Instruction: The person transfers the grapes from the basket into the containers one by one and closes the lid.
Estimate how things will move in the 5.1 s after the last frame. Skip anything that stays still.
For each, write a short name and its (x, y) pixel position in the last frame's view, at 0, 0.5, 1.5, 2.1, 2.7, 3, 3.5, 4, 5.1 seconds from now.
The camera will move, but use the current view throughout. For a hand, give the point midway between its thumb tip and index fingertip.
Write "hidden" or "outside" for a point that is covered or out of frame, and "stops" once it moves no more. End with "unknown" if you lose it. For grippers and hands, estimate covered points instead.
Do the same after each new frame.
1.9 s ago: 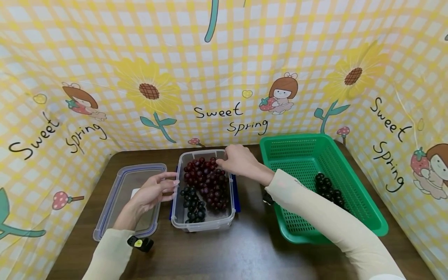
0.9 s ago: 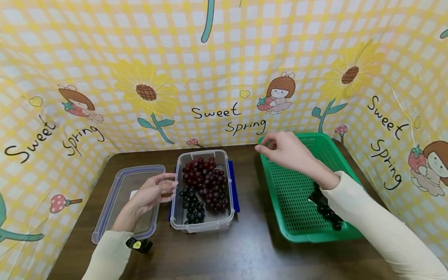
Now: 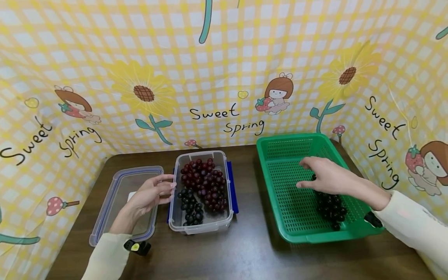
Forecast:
large bunch of black grapes: (330, 202) (329, 201) (323, 203) (322, 203) (323, 203) (321, 203) (320, 200) (315, 194) (284, 186)
right hand: (288, 175) (308, 192) (308, 190) (307, 193) (306, 195) (305, 195) (304, 190) (301, 183) (268, 174)

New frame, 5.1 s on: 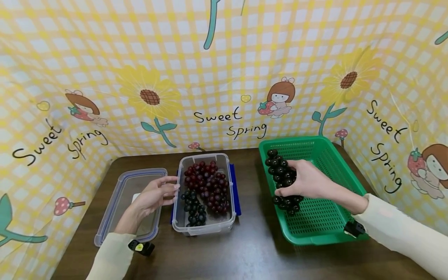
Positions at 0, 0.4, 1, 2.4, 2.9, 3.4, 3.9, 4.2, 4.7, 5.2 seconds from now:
large bunch of black grapes: (284, 181) (259, 181) (221, 180) (206, 202) (205, 202) (204, 203) (204, 204) (209, 204) stops
left hand: (173, 181) (173, 180) (173, 180) (173, 180) (173, 181) (172, 180) (172, 181) (161, 181) (129, 185) (115, 191)
right hand: (270, 176) (245, 178) (211, 175) (196, 206) (193, 209) (194, 211) (192, 200) (178, 186) (145, 198) (117, 217)

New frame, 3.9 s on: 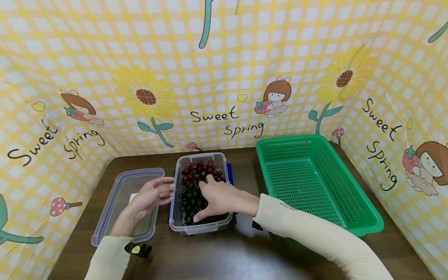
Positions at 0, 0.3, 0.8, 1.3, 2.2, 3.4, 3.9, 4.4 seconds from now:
clear plastic lid with blue trim: (130, 205) (130, 205) (130, 205) (130, 205) (132, 204) (127, 207) (123, 202) (135, 192)
left hand: (169, 181) (158, 180) (126, 184) (112, 191) (108, 200) (99, 204) (93, 200) (103, 188)
right hand: (189, 199) (175, 185) (141, 198) (114, 217) (137, 204) (142, 203) (140, 199) (158, 179)

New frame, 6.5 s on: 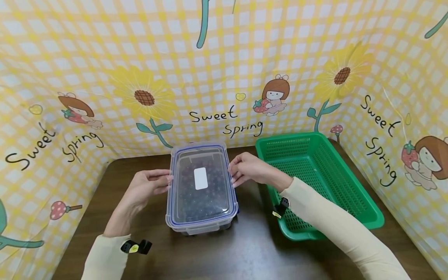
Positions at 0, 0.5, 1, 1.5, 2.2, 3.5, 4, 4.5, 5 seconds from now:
clear plastic lid with blue trim: (201, 184) (202, 183) (201, 174) (195, 152) (191, 147) (198, 181) (199, 185) stops
left hand: (165, 174) (167, 173) (164, 168) (155, 157) (153, 162) (165, 171) (170, 177) (172, 179) (172, 180)
right hand: (222, 170) (221, 166) (220, 158) (219, 145) (220, 144) (216, 168) (216, 175) (216, 179) (216, 179)

